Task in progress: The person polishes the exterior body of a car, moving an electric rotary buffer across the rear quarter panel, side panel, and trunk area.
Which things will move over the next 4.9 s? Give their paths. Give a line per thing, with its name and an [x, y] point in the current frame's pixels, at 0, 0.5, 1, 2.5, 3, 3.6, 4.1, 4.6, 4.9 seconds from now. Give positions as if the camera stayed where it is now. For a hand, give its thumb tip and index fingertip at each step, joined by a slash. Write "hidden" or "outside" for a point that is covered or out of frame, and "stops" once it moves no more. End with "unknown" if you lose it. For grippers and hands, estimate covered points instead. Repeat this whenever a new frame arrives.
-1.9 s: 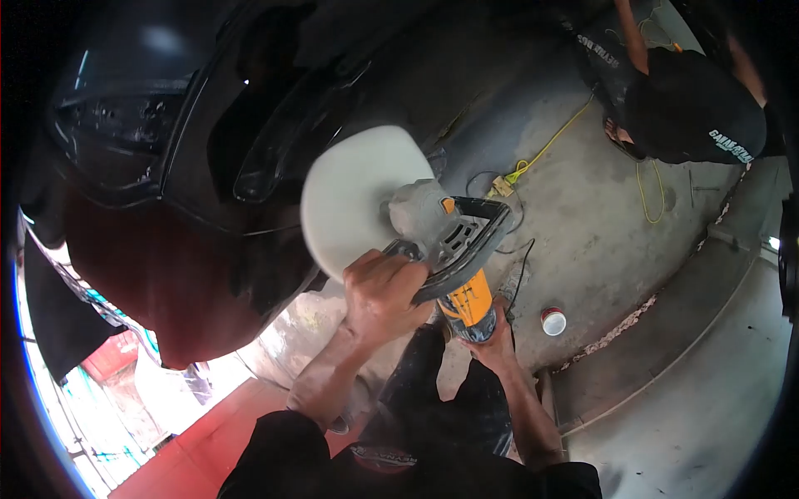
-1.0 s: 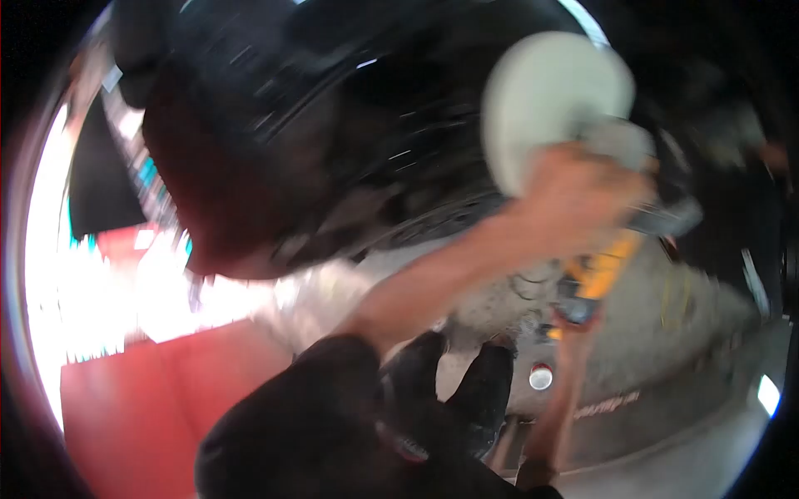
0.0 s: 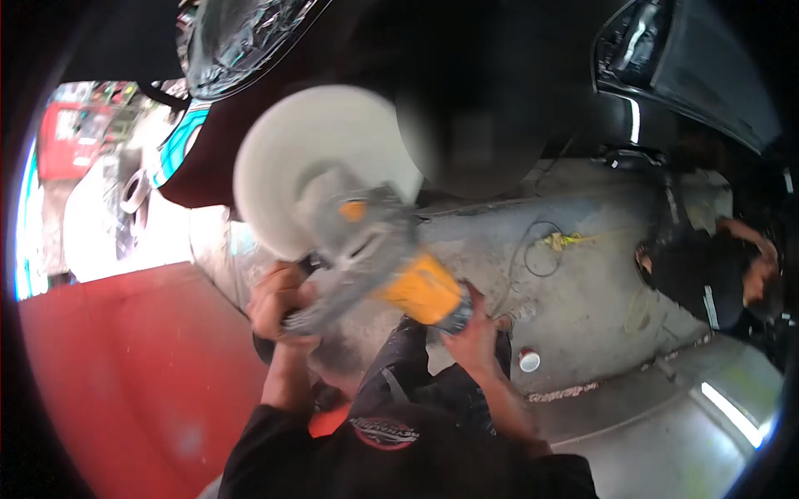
orange rotary buffer with white pad: [362, 237] [402, 195] hidden [508, 126] [178, 208] [122, 224] [196, 202] [198, 247] [167, 251]
left hand: [305, 277]/[299, 299] [318, 253]/[299, 273] unknown
right hand: [439, 322]/[465, 282] [465, 316]/[508, 276] [704, 223]/[741, 196] [596, 327]/[647, 269] [265, 320]/[258, 250] [173, 258]/[165, 213] [309, 327]/[306, 264] [268, 355]/[250, 311] [207, 326]/[191, 282]

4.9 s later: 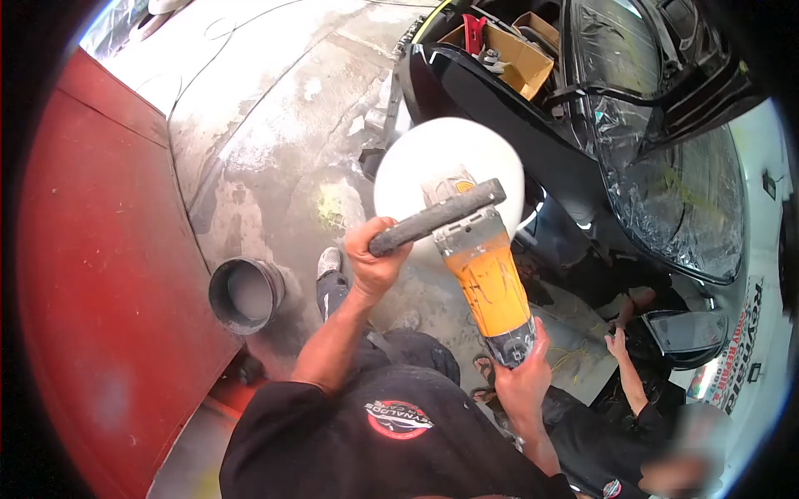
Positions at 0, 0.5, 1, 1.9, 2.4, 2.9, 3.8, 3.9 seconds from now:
orange rotary buffer with white pad: [466, 227] [398, 135] [423, 152] [556, 301] [506, 300] [583, 348] [485, 298] [496, 309]
left hand: [407, 236]/[396, 237] [326, 135]/[321, 145] [348, 140]/[341, 142] [564, 322]/[564, 318] [519, 330]/[527, 327] [597, 360]/[605, 356] [505, 334]/[511, 336] [511, 342]/[520, 342]
right hand: [500, 355]/[538, 320] [458, 292]/[506, 239] [461, 303]/[505, 261] [485, 366]/[515, 362] [422, 352]/[454, 352] [507, 365]/[515, 368] [385, 331]/[412, 333] [395, 334]/[419, 336]

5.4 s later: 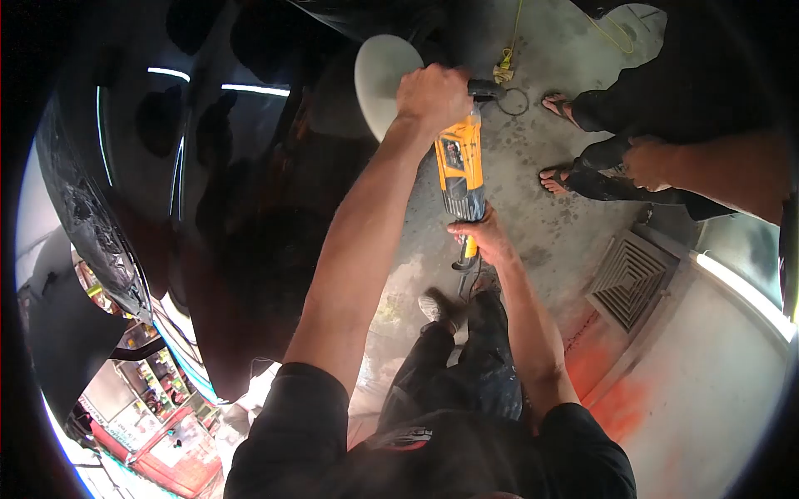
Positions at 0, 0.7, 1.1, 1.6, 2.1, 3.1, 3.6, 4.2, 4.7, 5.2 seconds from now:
orange rotary buffer with white pad: [447, 125] [368, 305] [389, 285] [402, 221] [353, 346] [350, 364] [344, 308] [329, 326] [333, 145] [216, 255]
left hand: [456, 97]/[457, 88] [382, 327]/[377, 326] [406, 302]/[402, 294] [420, 241]/[421, 233] [360, 376]/[355, 376] [367, 382]/[364, 381] [346, 358]/[342, 364] [333, 374]/[329, 382] [308, 171]/[284, 159] [177, 317]/[171, 335]
right hand: [447, 232]/[456, 215] [401, 378]/[409, 348] [407, 366]/[413, 335] [425, 313]/[431, 292] [390, 401]/[394, 374] [389, 410]/[389, 385] [385, 364]/[394, 341] [382, 376]/[392, 350] [409, 275]/[432, 229] [388, 316]/[400, 258]

